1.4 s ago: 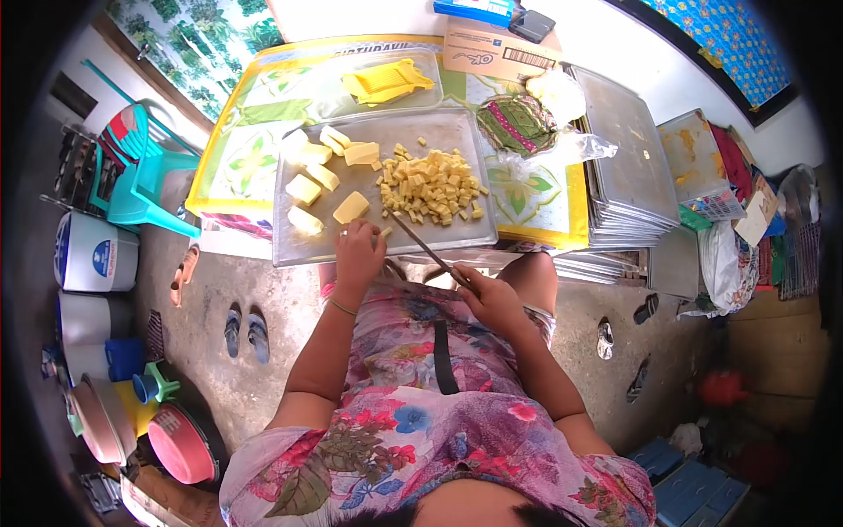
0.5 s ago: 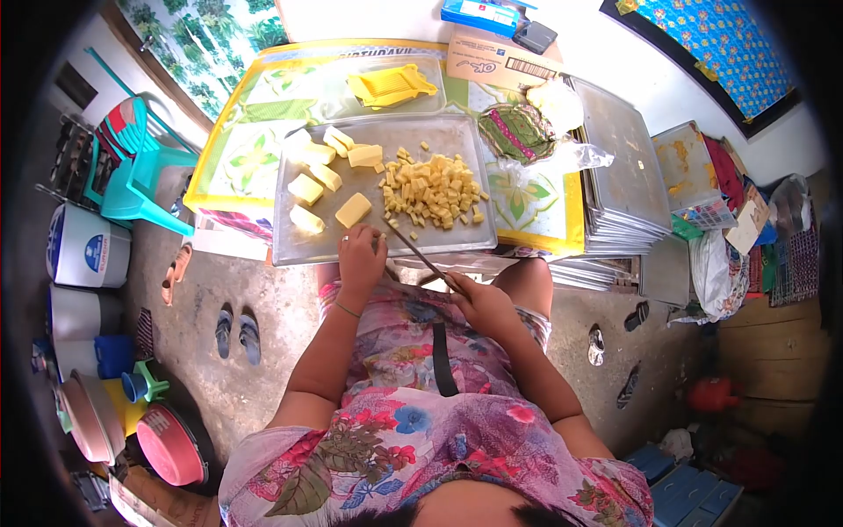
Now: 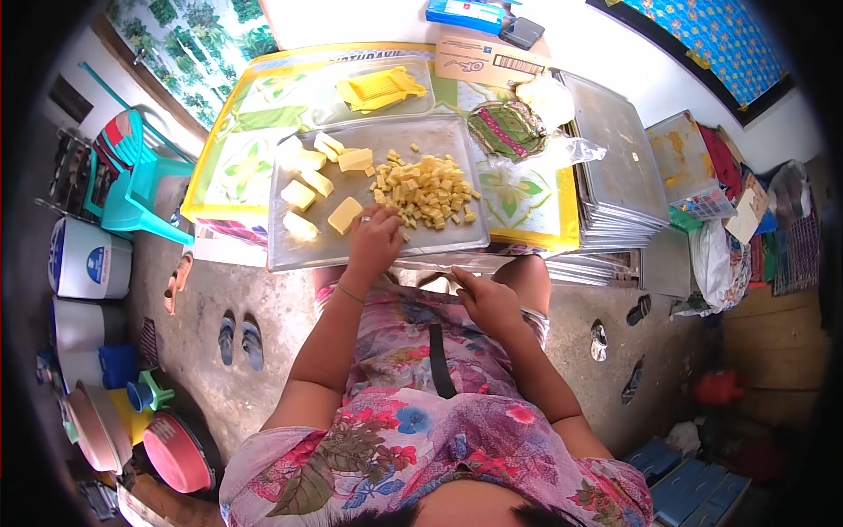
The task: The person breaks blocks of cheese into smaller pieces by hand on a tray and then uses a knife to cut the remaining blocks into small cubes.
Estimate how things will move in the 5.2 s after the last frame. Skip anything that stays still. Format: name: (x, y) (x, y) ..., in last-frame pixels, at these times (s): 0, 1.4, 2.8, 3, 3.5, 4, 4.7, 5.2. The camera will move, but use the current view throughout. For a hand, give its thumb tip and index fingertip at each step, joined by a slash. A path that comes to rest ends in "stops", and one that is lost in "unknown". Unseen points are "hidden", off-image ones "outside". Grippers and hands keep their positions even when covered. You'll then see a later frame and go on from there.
kitchen knife with a wooden handle: (435, 267) (452, 268) (431, 265) (430, 262) (425, 265) (419, 263) (415, 264) (411, 265)
small bunch of cheese strips: hidden hidden (358, 239) (363, 229) (370, 249) (376, 259) stops
left hand: (397, 229)/(399, 221) (383, 185)/(381, 181) (363, 250)/(356, 237) (366, 235)/(360, 226) (373, 257)/(365, 238) (378, 268)/(373, 250) stops
right hand: (461, 292)/(456, 267) (476, 288)/(474, 267) (452, 293)/(450, 270) (451, 291)/(451, 269) (458, 295)/(454, 273) (452, 292)/(447, 271) (448, 295)/(444, 274) (444, 296)/(441, 274)

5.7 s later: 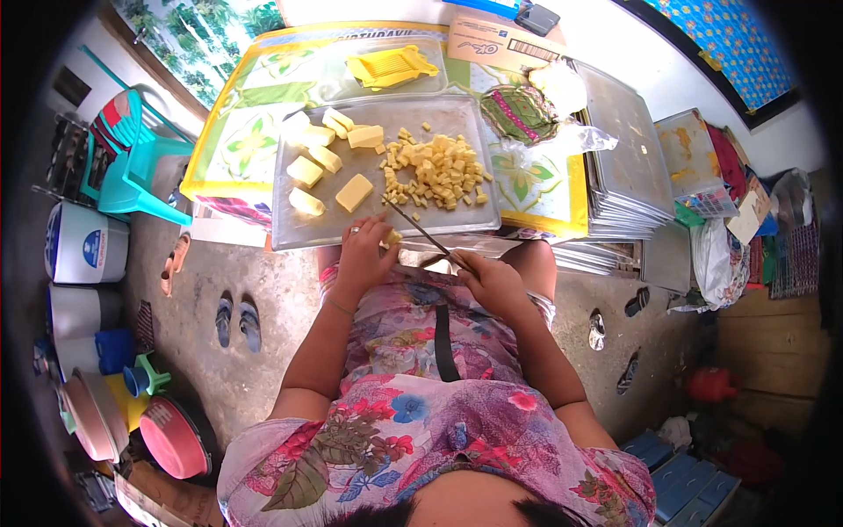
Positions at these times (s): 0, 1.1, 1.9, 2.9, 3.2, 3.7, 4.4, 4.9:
kitchen knife with a wooden handle: (432, 240) (439, 247) (424, 247) (422, 251) (427, 249) (437, 239) (454, 235) (469, 230)
small bunch of cheese strips: (391, 237) (381, 220) (380, 221) (382, 221) (378, 218) (373, 213) hidden hidden
left hand: (395, 247)/(389, 228) (386, 230)/(373, 210) (384, 231)/(373, 220) (384, 232)/(375, 222) (378, 230)/(370, 221) (369, 225)/(367, 212) (399, 200)/(414, 187) (404, 186)/(404, 164)
right hand: (461, 274)/(459, 252) (467, 273)/(464, 250) (457, 282)/(454, 259) (457, 283)/(451, 255) (453, 278)/(449, 251) (461, 274)/(457, 246) (479, 268)/(474, 240) (490, 264)/(489, 238)

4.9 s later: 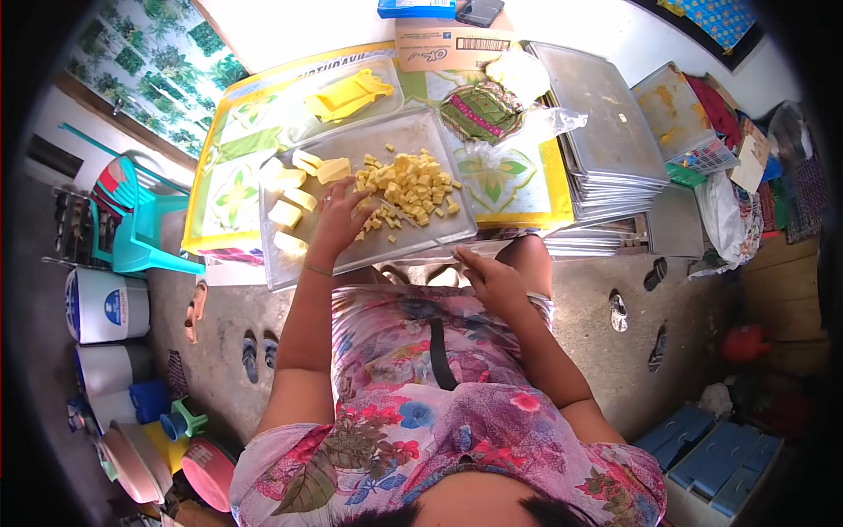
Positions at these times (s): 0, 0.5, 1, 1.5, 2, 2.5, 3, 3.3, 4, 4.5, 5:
kitchen knife with a wooden handle: (439, 244) (454, 238) (475, 234) (467, 223) (463, 225) (447, 257) (405, 271) (398, 274) (396, 273) (415, 261) (425, 256)
left hand: (371, 212)/(368, 192) (358, 245)/(347, 231) (376, 214)/(368, 201) (396, 211)/(389, 203) (390, 212)/(382, 209) (375, 227)/(369, 226) (369, 258)/(362, 250) (367, 257)/(361, 252) (366, 256)/(360, 253) (366, 243)/(359, 233) (404, 230)/(391, 215)
right hand: (466, 272)/(460, 248) (473, 271)/(472, 244) (488, 266)/(491, 239) (488, 267)/(489, 240) (484, 269)/(484, 243) (467, 286)/(465, 259) (446, 305)/(441, 272) (444, 307)/(433, 275) (444, 304)/(431, 275) (456, 294)/(448, 263) (464, 287)/(455, 257)

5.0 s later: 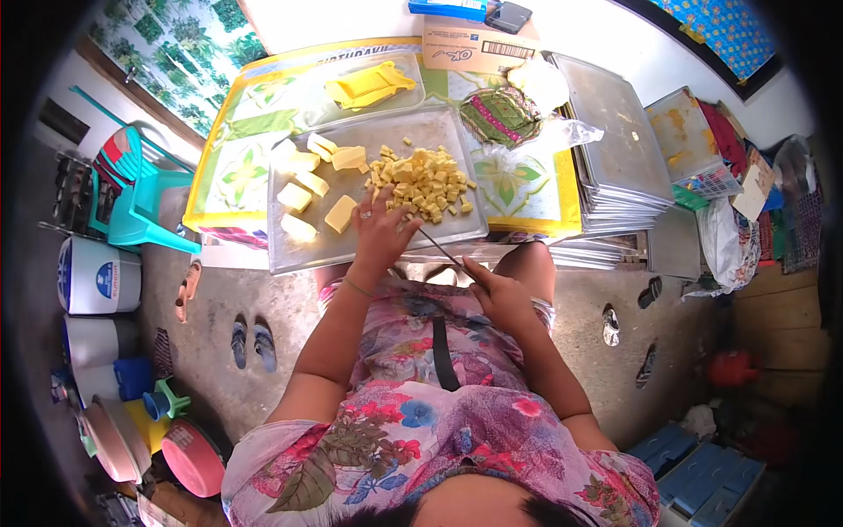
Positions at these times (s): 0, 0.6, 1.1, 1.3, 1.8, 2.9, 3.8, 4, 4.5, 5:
kitchen knife with a wooden handle: (443, 250) (448, 248) (452, 254) (467, 242) (501, 217) (511, 178) stops
block of yellow cheese: (341, 213) (341, 213) (341, 213) (341, 213) (341, 208) (346, 230) (355, 257) (348, 258) (329, 246) (330, 235)
left hand: (418, 224)/(406, 207) (414, 202)/(399, 192) (414, 203)/(397, 188) (406, 209)/(392, 186) (360, 225)/(348, 204) (359, 237)/(348, 216) (351, 251)/(357, 240) (345, 253)/(350, 242) (320, 239)/(328, 230) (326, 235)/(332, 222)
right hand: (474, 286)/(467, 256) (484, 286)/(479, 258) (490, 286)/(486, 259) (496, 283)/(495, 255) (510, 262)/(519, 234) (474, 209)/(484, 184) (379, 243)/(372, 234) (369, 242)/(364, 236) (344, 221)/(335, 226) (336, 227)/(337, 218)

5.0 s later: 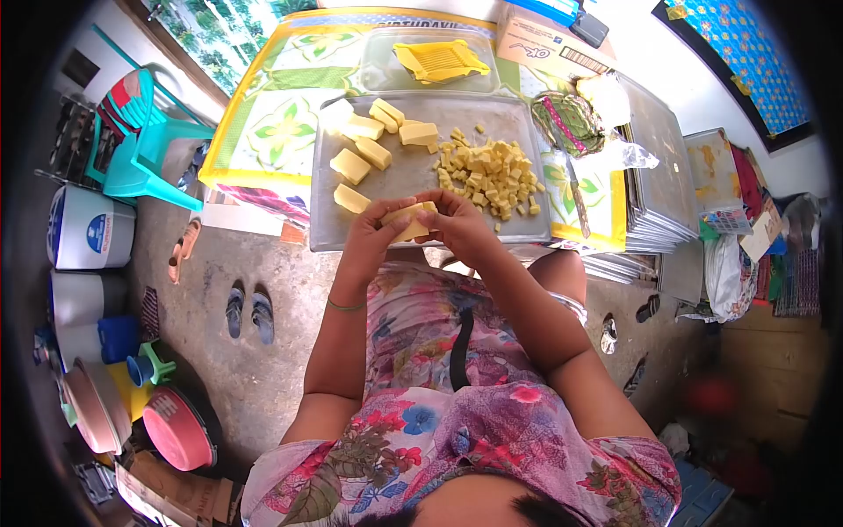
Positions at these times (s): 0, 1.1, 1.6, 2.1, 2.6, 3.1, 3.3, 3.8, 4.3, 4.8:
block of yellow cheese: (411, 220) (418, 199) (419, 194) (413, 192) (419, 202) (411, 200) (413, 202) (388, 205) (409, 206) (430, 206)
left hand: (406, 218)/(411, 204) (414, 198)/(407, 184) (414, 193)/(400, 174) (409, 199)/(399, 184) (407, 201)/(401, 187) (402, 194)/(398, 184) (404, 199)/(400, 188) (387, 203)/(381, 193) (402, 208)/(397, 193) (418, 204)/(415, 192)
right hand: (422, 212)/(417, 201) (434, 188)/(430, 176) (426, 198)/(423, 181) (420, 194)/(418, 177) (422, 202)/(419, 183) (431, 190)/(425, 175) (429, 195)/(422, 181) (400, 180)/(402, 152) (410, 212)/(406, 193) (441, 207)/(431, 189)

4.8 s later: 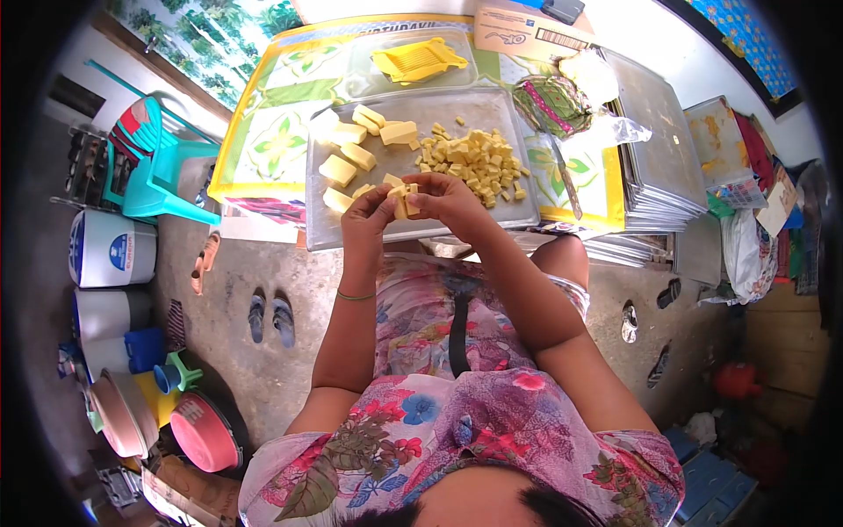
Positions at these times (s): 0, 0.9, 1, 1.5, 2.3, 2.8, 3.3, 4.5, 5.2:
block of yellow cheese: (402, 199) (400, 196) (400, 194) (400, 186) (391, 183) (391, 184) (396, 176) (401, 187) (407, 182)
left hand: (391, 198)/(390, 187) (405, 201)/(397, 188) (409, 199)/(398, 185) (402, 190)/(398, 177) (385, 182)/(383, 171) (385, 181)/(385, 166) (387, 177)/(386, 165) (388, 179)/(391, 172) (392, 187)/(393, 172)
right hand: (410, 198)/(403, 183) (409, 190)/(404, 180) (410, 189)/(405, 178) (413, 184)/(409, 170) (406, 183)/(396, 164) (400, 172)/(398, 165) (395, 177)/(399, 161) (399, 185)/(397, 173) (403, 195)/(401, 173)

